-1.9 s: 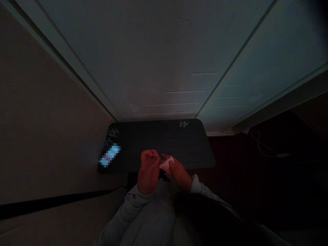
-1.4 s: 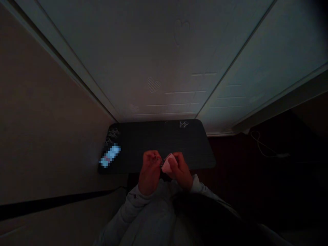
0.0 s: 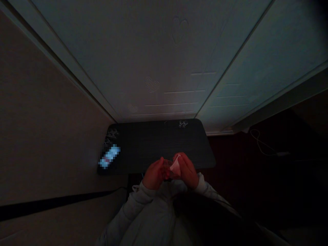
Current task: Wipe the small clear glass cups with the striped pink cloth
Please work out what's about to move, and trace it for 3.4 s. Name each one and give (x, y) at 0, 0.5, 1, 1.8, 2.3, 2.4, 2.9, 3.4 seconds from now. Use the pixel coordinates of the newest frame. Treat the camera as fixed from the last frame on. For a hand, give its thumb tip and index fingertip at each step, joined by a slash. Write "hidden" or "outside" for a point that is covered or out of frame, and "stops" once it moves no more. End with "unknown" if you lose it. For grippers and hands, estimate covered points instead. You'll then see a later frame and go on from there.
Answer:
striped pink cloth: (175, 167) (175, 166) (175, 164) (170, 164) (167, 172) (168, 173) (168, 171) (168, 168)
small clear glass cup: (168, 167) (174, 158) (173, 159) (165, 161) (160, 169) (161, 169) (160, 167) (160, 164)
left hand: (163, 157)/(169, 163) (169, 165)/(167, 158) (173, 171)/(170, 161) (163, 164)/(163, 155) (165, 171)/(166, 164) (165, 172)/(166, 165) (164, 169)/(163, 163) (161, 164)/(160, 159)
right hand: (179, 156)/(174, 161) (188, 153)/(170, 149) (186, 158)/(171, 147) (166, 163)/(162, 166) (161, 175)/(158, 172) (160, 176)/(159, 175) (162, 179)/(163, 177) (165, 172)/(165, 166)

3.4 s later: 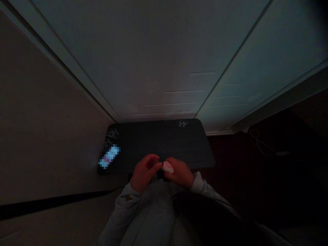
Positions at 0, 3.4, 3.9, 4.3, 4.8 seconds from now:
striped pink cloth: (168, 167) (166, 166) (168, 164) (174, 160) (172, 161)
small clear glass cup: (160, 164) (165, 162) (168, 161) (168, 162) hidden
left hand: (161, 163)/(159, 159) (165, 160)/(166, 162) (165, 161)/(167, 159) (165, 158)/(168, 160) (168, 164)/(166, 159)
right hand: (165, 172)/(165, 166) (170, 164)/(167, 158) (164, 167)/(168, 157) (171, 160)/(174, 152) (173, 156)/(171, 155)

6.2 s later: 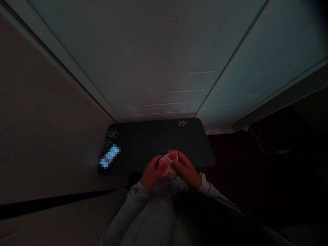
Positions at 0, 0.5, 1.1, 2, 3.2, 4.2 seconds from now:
left hand: (167, 164)/(166, 158) (168, 164)/(168, 160) (169, 167)/(171, 166) (170, 165)/(171, 164) (172, 167)/(174, 162) (174, 170)/(175, 167)
right hand: (173, 160)/(169, 153) (170, 165)/(169, 155) (170, 165)/(169, 156) (170, 165)/(170, 157) (170, 165)/(168, 158) (167, 170)/(165, 162)

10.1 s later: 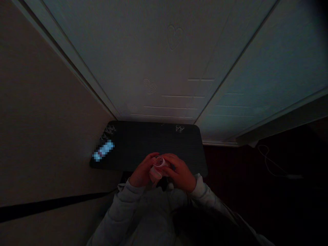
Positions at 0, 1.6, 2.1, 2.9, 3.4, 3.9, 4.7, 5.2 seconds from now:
striped pink cloth: (157, 171) (130, 149) (136, 149) (123, 144) (133, 146) (131, 154) (132, 158) (128, 161)
small clear glass cup: (159, 161) (134, 140) (140, 139) (129, 135) (139, 138) (138, 144) (138, 148) (135, 151)
left hand: (156, 158)/(158, 155) (131, 137)/(138, 137) (137, 136)/(143, 137) (124, 132)/(132, 133) (132, 133)/(138, 130) (132, 139)/(137, 134) (135, 145)/(138, 139) (131, 147)/(136, 141)
right hand: (161, 168)/(158, 159) (131, 145)/(131, 136) (138, 145)/(137, 136) (126, 138)/(124, 133) (138, 141)/(135, 138) (138, 146)/(134, 146) (137, 150)/(131, 148) (134, 153)/(131, 151)

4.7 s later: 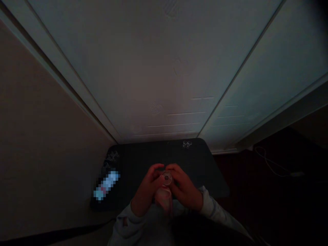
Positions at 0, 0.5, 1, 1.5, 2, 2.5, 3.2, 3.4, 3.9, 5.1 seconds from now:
striped pink cloth: (164, 193) (159, 197) (153, 203) (149, 210) (157, 205) (160, 200) (163, 195) (164, 196) (164, 199) (158, 196)
small clear glass cup: (167, 178) (163, 183) (157, 188) (153, 195) (162, 191) (166, 189) (166, 186) (166, 186) (168, 188) (160, 184)
left hand: (163, 176)/(162, 167) (160, 179)/(161, 170) (153, 183)/(156, 172) (151, 189)/(156, 178) (159, 185)/(162, 176) (162, 183)/(164, 174) (162, 181)/(165, 175) (162, 180)/(165, 175) (164, 183)/(167, 178) (156, 179)/(159, 172)
right hand: (167, 181)/(160, 180) (163, 185)/(160, 183) (152, 194)/(152, 185) (146, 203)/(145, 193) (156, 196)/(155, 188) (161, 192)/(158, 188) (165, 192)/(160, 184) (169, 190)/(160, 181) (159, 196)/(162, 188) (161, 197)/(157, 182)

